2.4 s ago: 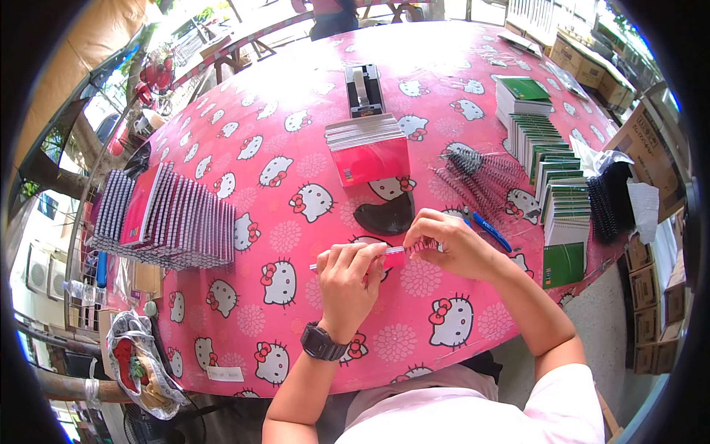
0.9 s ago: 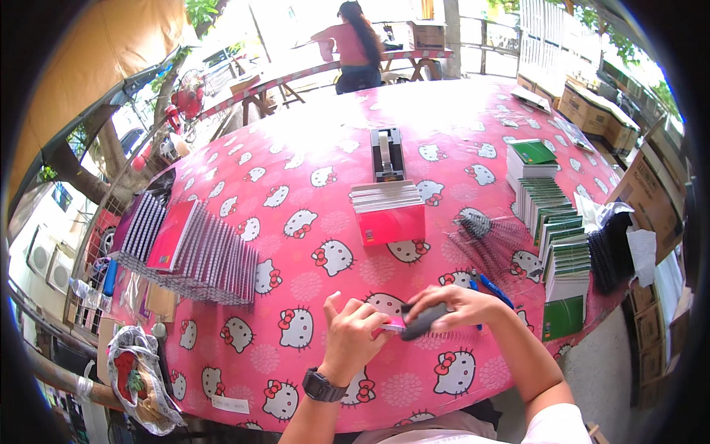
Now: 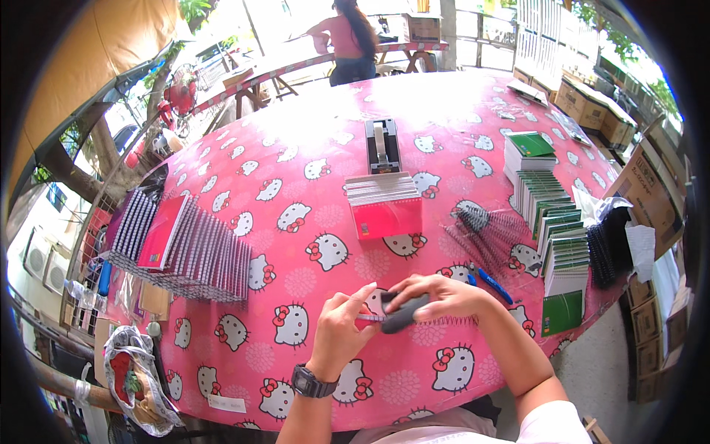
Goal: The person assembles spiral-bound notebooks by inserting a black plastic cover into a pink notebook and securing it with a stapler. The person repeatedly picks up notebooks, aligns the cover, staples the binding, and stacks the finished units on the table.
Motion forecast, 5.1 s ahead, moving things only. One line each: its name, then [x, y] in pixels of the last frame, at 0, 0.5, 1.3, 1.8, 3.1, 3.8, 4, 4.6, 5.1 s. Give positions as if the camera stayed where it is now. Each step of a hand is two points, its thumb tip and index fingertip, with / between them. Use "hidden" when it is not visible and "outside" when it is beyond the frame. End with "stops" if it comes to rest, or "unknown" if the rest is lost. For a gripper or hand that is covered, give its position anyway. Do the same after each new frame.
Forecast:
black curved rubber pad: [404, 313] [401, 304] [398, 289] [413, 269] stops
pink notebook: [371, 321] [369, 311] [398, 319] [401, 311] [128, 280] [162, 277] [133, 252] [163, 230] [163, 228]
black spiral coil: [442, 321] [431, 319] [410, 316] [404, 297] hidden hidden hidden hidden hidden
left hand: [387, 327]/[374, 289] [357, 312]/[354, 298] [362, 304]/[362, 285] [374, 301]/[374, 287] [91, 208]/[104, 208] [167, 207]/[158, 221] [176, 187]/[160, 181] [198, 206]/[183, 199] [393, 203]/[393, 192]
right hand: [409, 317]/[393, 304] [415, 314]/[392, 299] [403, 297]/[392, 285] [395, 304]/[395, 276] [420, 282]/[415, 269] [412, 295]/[407, 288] [412, 294]/[407, 287] [408, 299]/[402, 294] [405, 294]/[400, 290]

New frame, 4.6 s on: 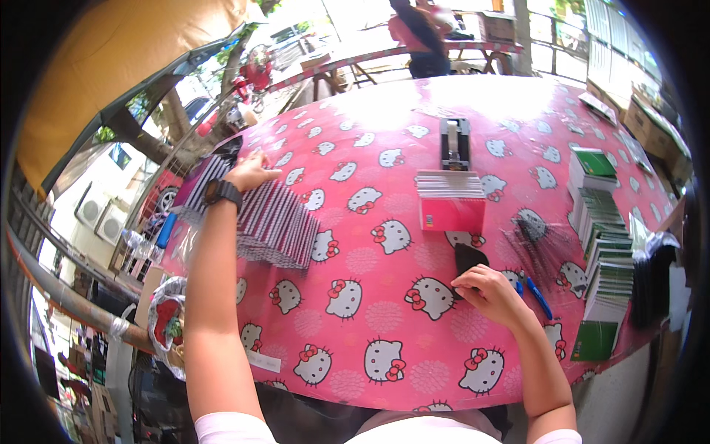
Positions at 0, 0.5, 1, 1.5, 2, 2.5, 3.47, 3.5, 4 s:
black curved rubber pad: [469, 261] [469, 261] [469, 261] [469, 261] [469, 261] [469, 261] [465, 273] [464, 273] [489, 308]
pink notebook: [453, 215] [465, 213] [451, 245] [450, 306] [447, 307] [447, 308] [438, 331] [438, 331] [442, 322]
black spiral coil: hidden hidden hidden hidden [490, 300] [487, 300] [493, 327] [493, 327] [509, 329]
left hand: [279, 174]/[264, 166] [463, 199]/[465, 189] [436, 238]/[438, 228] [434, 309]/[454, 292] [444, 305]/[447, 296] [446, 308]/[447, 300] [459, 324]/[455, 313] [459, 324]/[454, 313] [447, 323]/[439, 314]
right hand: [461, 293]/[456, 286] [459, 288]/[455, 282] [520, 256]/[525, 253] [489, 272]/[488, 240] [485, 306]/[479, 294] [482, 303]/[475, 295] [469, 297]/[459, 261] [469, 295]/[458, 260] [488, 308]/[472, 302]

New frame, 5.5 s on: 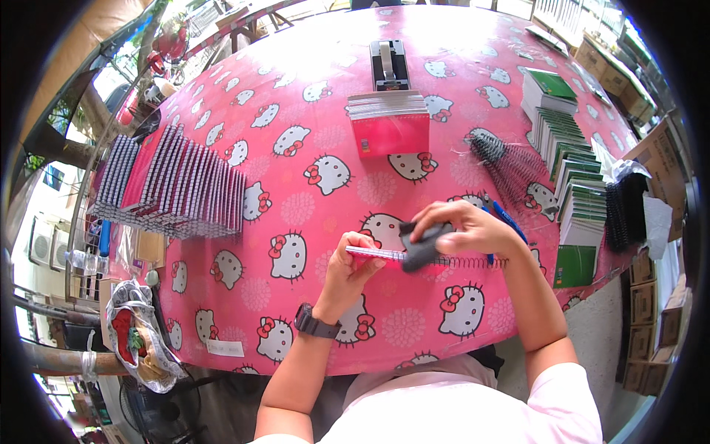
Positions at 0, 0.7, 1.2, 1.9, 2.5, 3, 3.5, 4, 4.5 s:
black curved rubber pad: [424, 246] [410, 275] [448, 222] [417, 235] [389, 254] [415, 206] stops
pink notebook: [384, 260] [377, 259] [391, 259] [391, 268] [402, 268] [391, 243] [400, 249] [404, 253] [148, 166]
black spiral coil: [457, 262] [422, 255] [397, 249] [425, 267] [420, 262] [397, 226] [405, 233] hidden hidden
left hand: [385, 262]/[370, 250] [375, 256]/[363, 248] [373, 257]/[358, 248] [379, 263]/[363, 252] [381, 262]/[364, 250] [371, 233]/[366, 219] [386, 241]/[379, 231] [385, 230]/[375, 214] [128, 189]/[117, 192]
right hand: [438, 247]/[421, 237] [425, 303]/[404, 270] [449, 265]/[445, 206] [426, 228]/[422, 226] [401, 246]/[396, 230] [389, 235]/[384, 216] [383, 245]/[394, 226] [396, 235]/[395, 209] [431, 180]/[430, 166]

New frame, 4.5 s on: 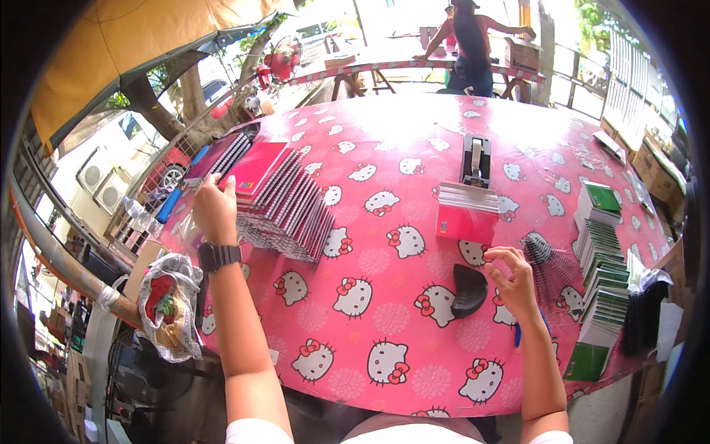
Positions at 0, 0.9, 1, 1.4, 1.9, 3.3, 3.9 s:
pink notebook: [466, 224] [428, 301] [422, 324] [446, 336] [444, 322] [444, 327] [440, 326]
left hand: [231, 179]/[218, 177] [423, 309]/[421, 287] [426, 331]/[420, 317] [437, 341]/[455, 325] [434, 327]/[453, 316] [441, 321]/[451, 315] [455, 324]/[453, 315]
right hand: [487, 267]/[489, 255] [455, 303]/[459, 297] [458, 322]/[461, 317] [461, 313]/[459, 310] [530, 262]/[537, 258] [486, 329]/[485, 319] [482, 336]/[482, 324]

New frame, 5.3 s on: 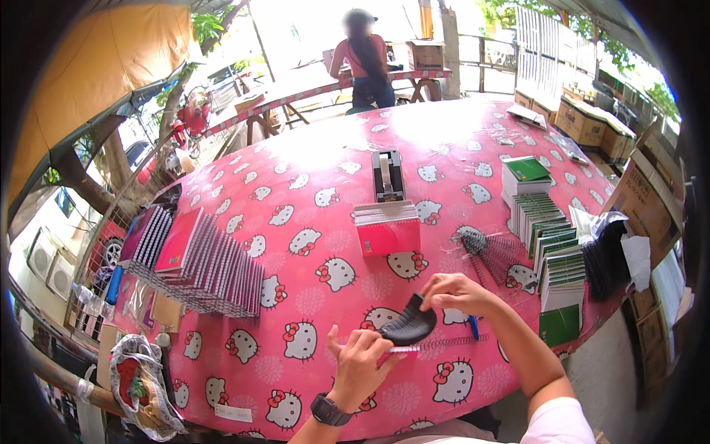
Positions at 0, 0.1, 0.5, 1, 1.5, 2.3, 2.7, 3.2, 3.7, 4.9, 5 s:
black curved rubber pad: [409, 324] [409, 331] [418, 295] [416, 325] [403, 329] [402, 322] [396, 321] [405, 309] [409, 302] stops
pink notebook: [394, 351] [396, 353] [381, 343] [377, 346] [378, 350] [391, 347] [392, 348] [393, 346] [398, 346] [380, 346] [376, 339]
black spiral coil: [446, 343] [443, 346] [418, 335] [421, 347] [419, 348] [422, 349] [414, 347] [412, 345] [408, 348] [376, 332] [373, 326]
left hand: [403, 356]/[390, 346] [401, 359]/[388, 353] [386, 347]/[374, 341] [387, 350]/[370, 345] [387, 353]/[372, 335] [386, 348]/[362, 333] [392, 349]/[366, 334] [392, 350]/[366, 334] [393, 348]/[371, 336] [379, 337]/[371, 333] [376, 330]/[366, 325]
right hand: [430, 307]/[424, 306] [435, 325]/[428, 319] [417, 309]/[423, 278] [423, 340]/[408, 324] [412, 341]/[398, 331] [411, 335]/[399, 325] [404, 339]/[397, 324] [406, 322]/[403, 303] [405, 321]/[410, 287] [373, 339]/[382, 326] [370, 331]/[374, 321]

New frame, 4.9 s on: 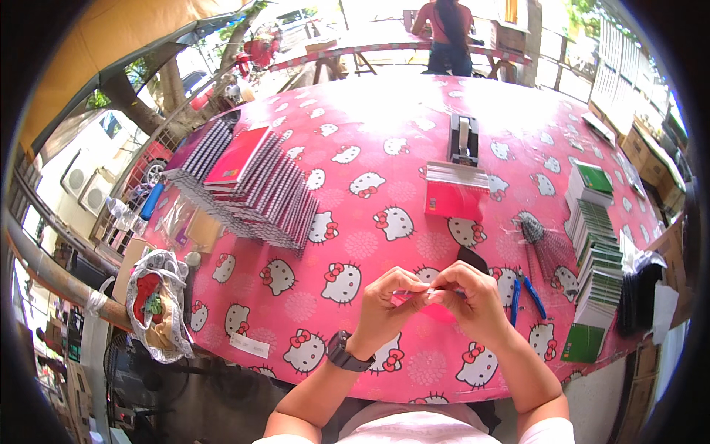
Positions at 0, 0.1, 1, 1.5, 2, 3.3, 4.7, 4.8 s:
pink notebook: [433, 306] [432, 297] [244, 160] [237, 154] stops
pink notebook: [455, 201] [455, 201] [455, 201] [448, 194] [449, 309] [444, 302] stops
black spiral coil: hidden hidden hidden hidden hidden [486, 293] [477, 304] [476, 304]
left hand: [428, 297]/[423, 291] [429, 289]/[420, 281] [280, 147]/[262, 117] [267, 141]/[260, 111] [428, 311]/[448, 292] [438, 300]/[446, 289] [443, 301]/[445, 293] [444, 301]/[445, 292]
right hand: [426, 297]/[437, 286] [426, 289]/[432, 278] [469, 272]/[466, 266] [469, 187]/[472, 174] [450, 313]/[457, 302] [479, 301]/[477, 285] [464, 314]/[464, 297] [465, 315]/[464, 299]

